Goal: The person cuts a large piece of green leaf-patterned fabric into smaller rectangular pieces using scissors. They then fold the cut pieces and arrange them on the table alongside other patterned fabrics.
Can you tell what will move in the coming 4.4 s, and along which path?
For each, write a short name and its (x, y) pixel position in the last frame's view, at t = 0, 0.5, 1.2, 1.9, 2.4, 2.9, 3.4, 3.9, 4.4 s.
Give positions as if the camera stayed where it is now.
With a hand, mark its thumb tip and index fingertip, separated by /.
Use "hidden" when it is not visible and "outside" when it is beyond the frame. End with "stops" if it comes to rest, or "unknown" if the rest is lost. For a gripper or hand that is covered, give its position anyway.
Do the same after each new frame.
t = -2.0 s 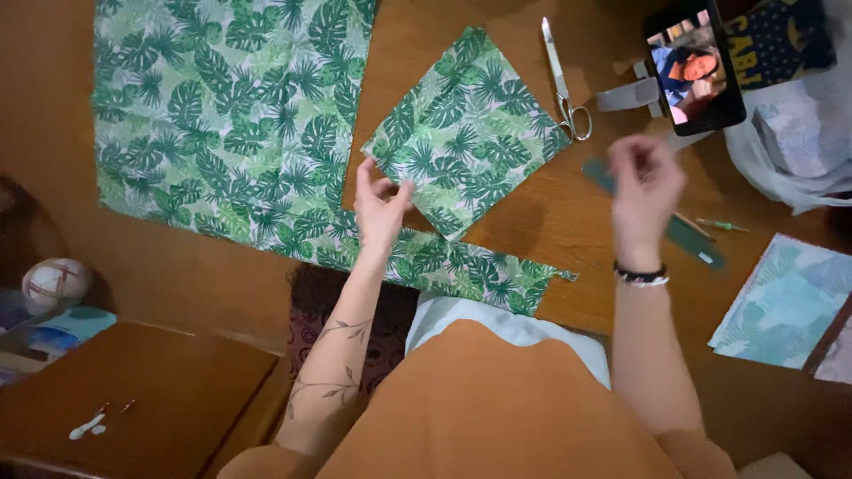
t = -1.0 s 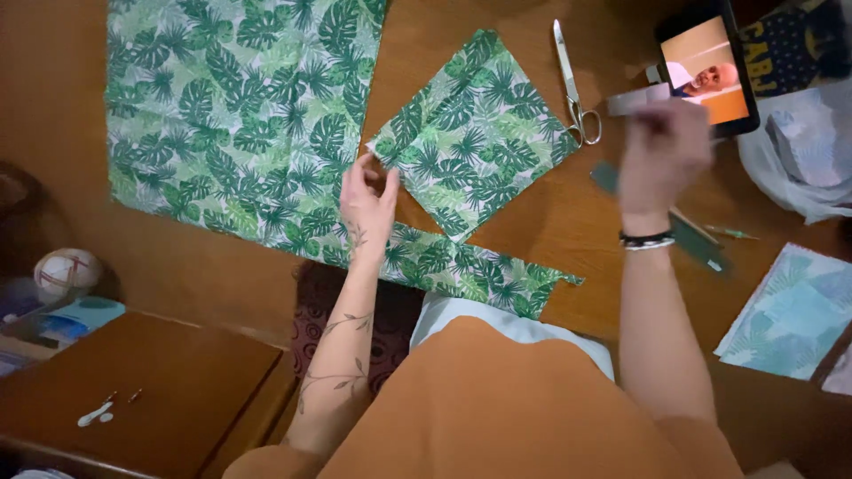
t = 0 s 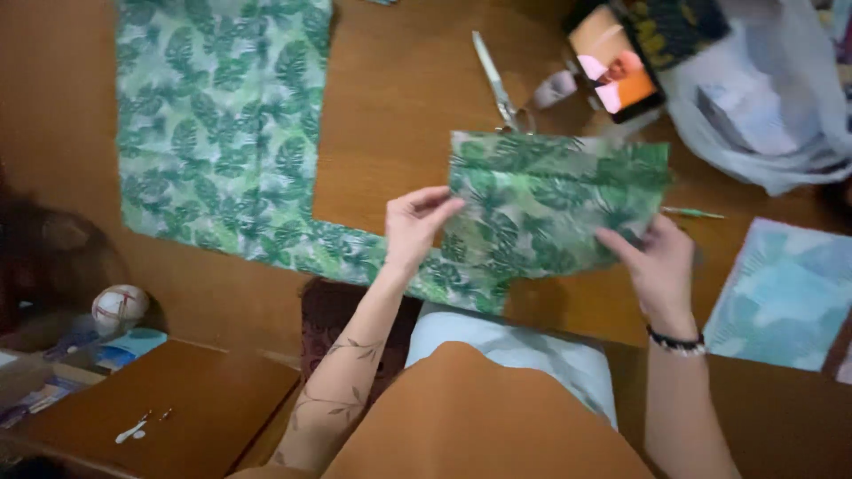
small green leaf-print fabric rectangle: (552, 202) (748, 303) outside outside outside outside stops
large green leaf-print fabric: (222, 133) (222, 133) (222, 133) (222, 133) (222, 133) (222, 133) (222, 133) (222, 133) (225, 152)
left hand: (465, 205)/(448, 188) (783, 273)/(771, 259) outside outside outside outside (690, 320)/(702, 314) (552, 336)/(559, 329) (405, 312)/(401, 301)
right hand: (595, 232)/(616, 209) (803, 356)/(808, 353) outside outside outside outside outside (846, 304)/outside (509, 300)/(507, 296)

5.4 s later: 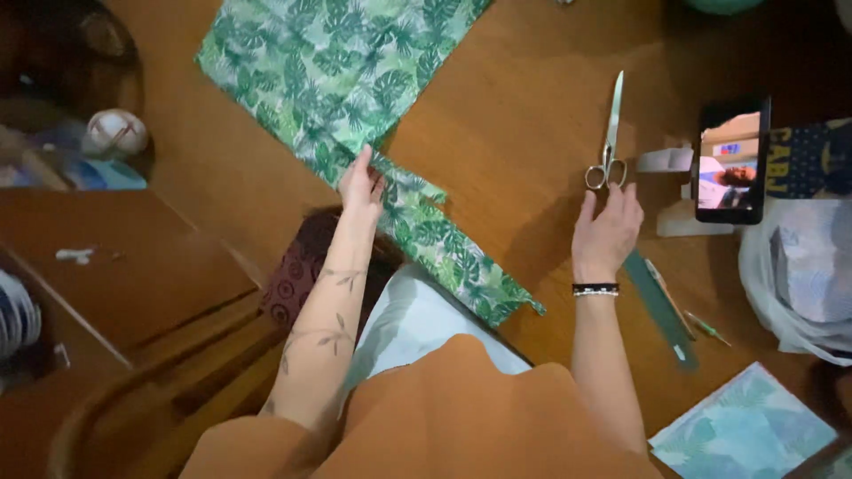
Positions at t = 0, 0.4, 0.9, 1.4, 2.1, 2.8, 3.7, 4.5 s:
large green leaf-print fabric: (339, 67) (343, 41) (356, 45) (345, 33) (343, 43) (350, 51) (358, 58) (369, 50)
metal scissors: (610, 140) (609, 138) (482, 136) (374, 107) (370, 98) (372, 99) (371, 98) (416, 95)
left hand: (370, 146)/(365, 159) (361, 155)/(344, 137) (320, 123)/(329, 102) (273, 89)/(289, 56) (263, 61)/(275, 27) (263, 59)/(275, 26) (262, 57)/(275, 19) (285, 85)/(306, 45)
right hand: (591, 195)/(612, 185) (595, 180)/(608, 182) (466, 177)/(494, 167) (382, 131)/(416, 109) (391, 135)/(407, 94) (392, 135)/(412, 91) (393, 135)/(414, 94) (431, 152)/(440, 147)

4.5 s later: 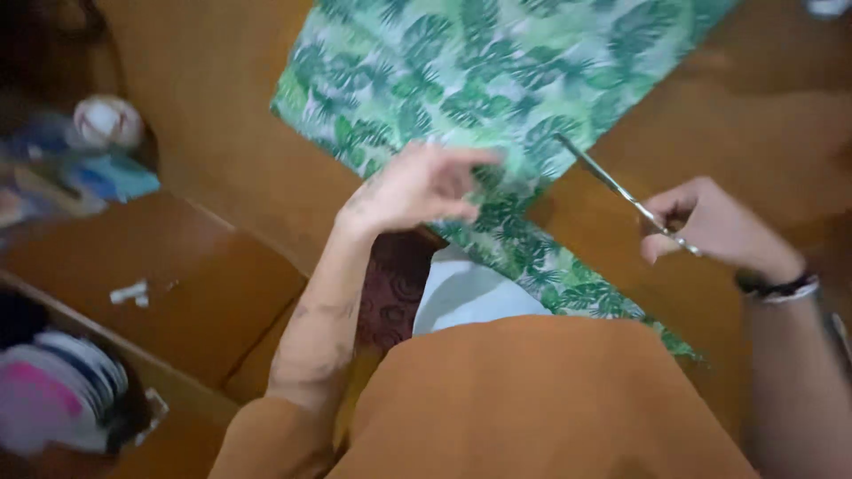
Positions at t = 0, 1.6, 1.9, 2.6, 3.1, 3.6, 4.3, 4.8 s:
large green leaf-print fabric: (493, 80) (455, 30) (455, 30) (455, 30) (455, 30) (474, 69) (524, 106) (516, 108)
metal scissors: (628, 197) (676, 267) (685, 274) outside outside (851, 444) (851, 444) hidden
left hand: (477, 215)/(506, 161) outside (632, 44)/(630, 44) (508, 226)/(492, 153) (558, 252)/(543, 176) (559, 253)/(565, 204) (528, 273)/(538, 252) (458, 246)/(406, 234)
right hand: (638, 260)/(656, 258) (659, 267)/(663, 288) (667, 288)/(671, 298) (813, 431)/(819, 434) (845, 453)/(843, 449) (782, 441)/(796, 442) (707, 343)/(705, 337) (671, 287)/(670, 280)

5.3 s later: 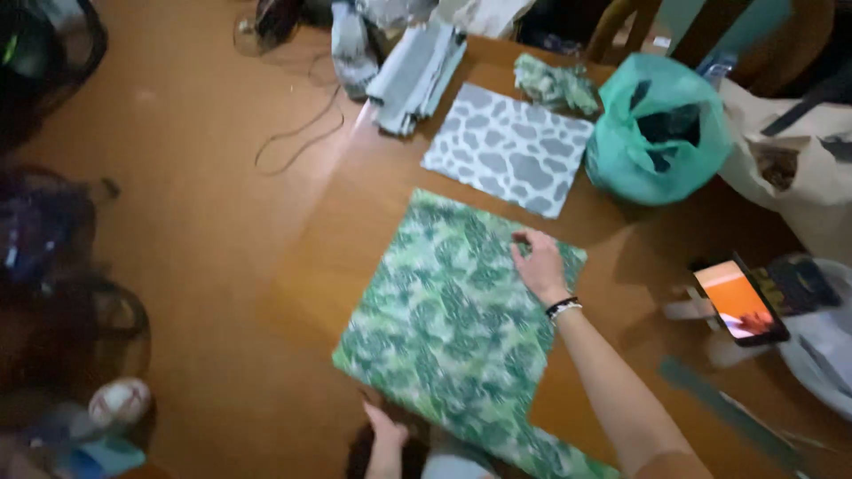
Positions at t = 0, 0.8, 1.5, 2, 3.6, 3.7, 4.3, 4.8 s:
large green leaf-print fabric: (453, 319) (457, 340) (496, 276) (469, 277) (435, 213) (446, 219) (454, 247) (433, 299)
left hand: (358, 382)/(385, 373) (296, 359)/(303, 370) (426, 178)/(416, 150) (312, 363)/(295, 356) (499, 254)/(460, 228) (498, 263)/(463, 231) (468, 298)/(471, 237) (462, 356)/(441, 319)
right hand: (513, 243)/(513, 235) (532, 258)/(541, 257) (622, 326)/(623, 309) (559, 334)/(566, 316) unknown

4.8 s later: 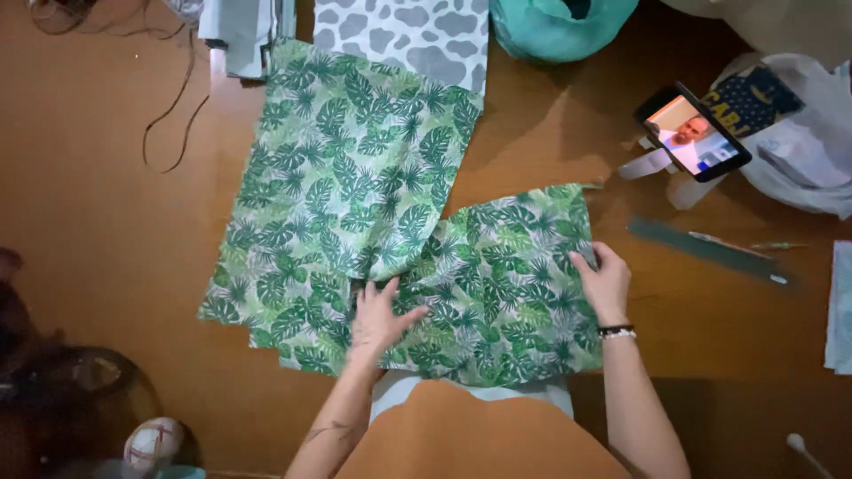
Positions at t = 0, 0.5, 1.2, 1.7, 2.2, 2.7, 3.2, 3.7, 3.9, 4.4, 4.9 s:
large green leaf-print fabric: (386, 253) (375, 262) (368, 278) (380, 289) (368, 291) (372, 291) (362, 312) stops
cow-print fabric rectangle: (402, 36) (402, 36) (402, 36) (402, 36) (440, 206) (427, 222) (528, 407) outside outside outside outside
left hand: (429, 308)/(397, 278) (337, 220)/(305, 193) (318, 224)/(280, 212) (293, 150)/(285, 125) (237, 134)/(246, 122) (242, 144)/(244, 135) (447, 349)/(411, 252) (497, 388)/(478, 381) (507, 379)/(482, 384) (497, 366)/(486, 356) (483, 368)/(475, 357)
right hand: (571, 256)/(581, 249) (586, 248)/(596, 242) (483, 208)/(488, 191) (524, 207)/(542, 201) (509, 191)/(517, 195) (486, 178)/(490, 174) outside (599, 423)/(617, 379) (601, 401)/(606, 383) (608, 401)/(614, 391) (601, 406)/(608, 394)

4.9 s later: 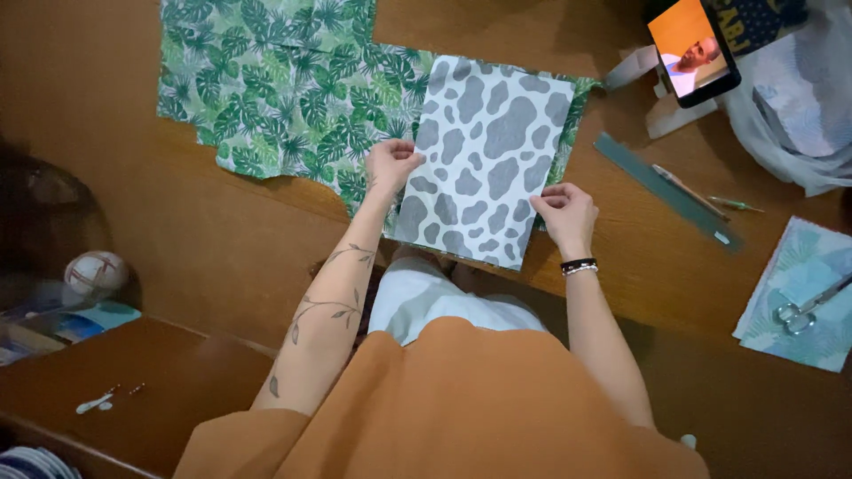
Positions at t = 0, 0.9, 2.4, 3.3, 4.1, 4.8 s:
left hand: (419, 157)/(414, 147) (400, 198)/(393, 183) (409, 197)/(402, 185) (410, 197)/(403, 186) (411, 197)/(402, 186) (485, 169)/(495, 153)
right hand: (533, 200)/(544, 193) (536, 202)/(550, 194) (531, 204)/(539, 197) (530, 204)/(539, 195) (532, 205)/(544, 197) (493, 190)/(504, 165)

